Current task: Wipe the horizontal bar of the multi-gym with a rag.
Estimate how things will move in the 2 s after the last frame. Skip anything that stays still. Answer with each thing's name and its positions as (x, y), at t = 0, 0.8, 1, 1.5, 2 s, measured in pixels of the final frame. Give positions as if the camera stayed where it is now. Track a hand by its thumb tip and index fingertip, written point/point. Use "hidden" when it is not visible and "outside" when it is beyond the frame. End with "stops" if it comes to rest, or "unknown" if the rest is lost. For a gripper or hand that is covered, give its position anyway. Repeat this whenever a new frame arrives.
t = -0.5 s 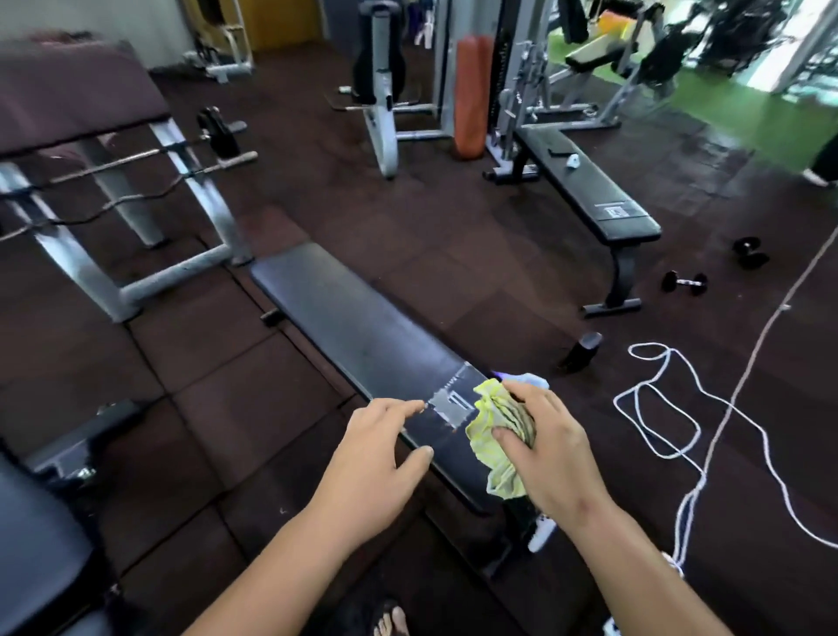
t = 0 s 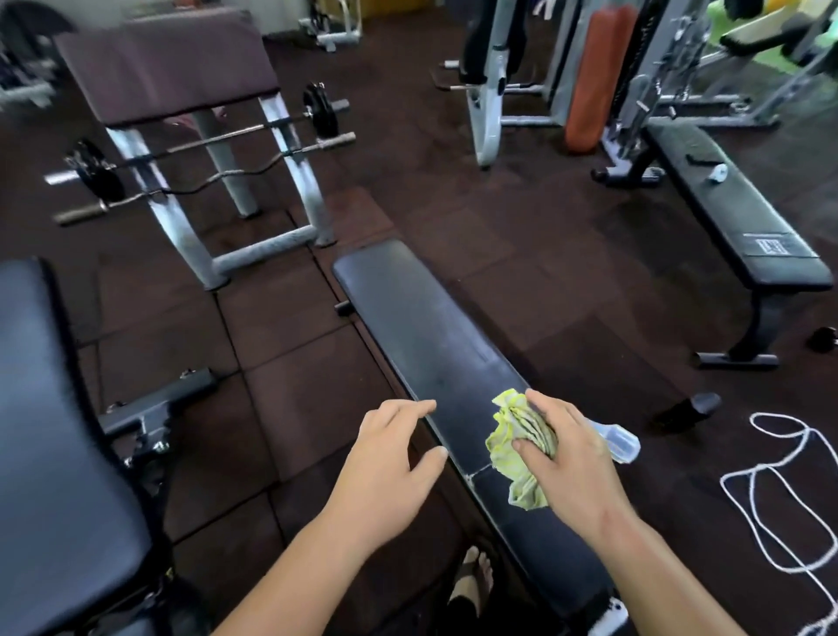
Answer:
yellow-green rag: (520, 446) (519, 361) (513, 375) (494, 402) (491, 410)
left hand: (442, 436)/(438, 391) (473, 331)/(478, 312) (479, 346)/(486, 330) (480, 385)/(480, 372) (472, 396)/(473, 382)
right hand: (518, 438)/(523, 388) (523, 361)/(531, 339) (517, 373)/(528, 358) (498, 402)/(508, 391) (494, 409)/(502, 398)

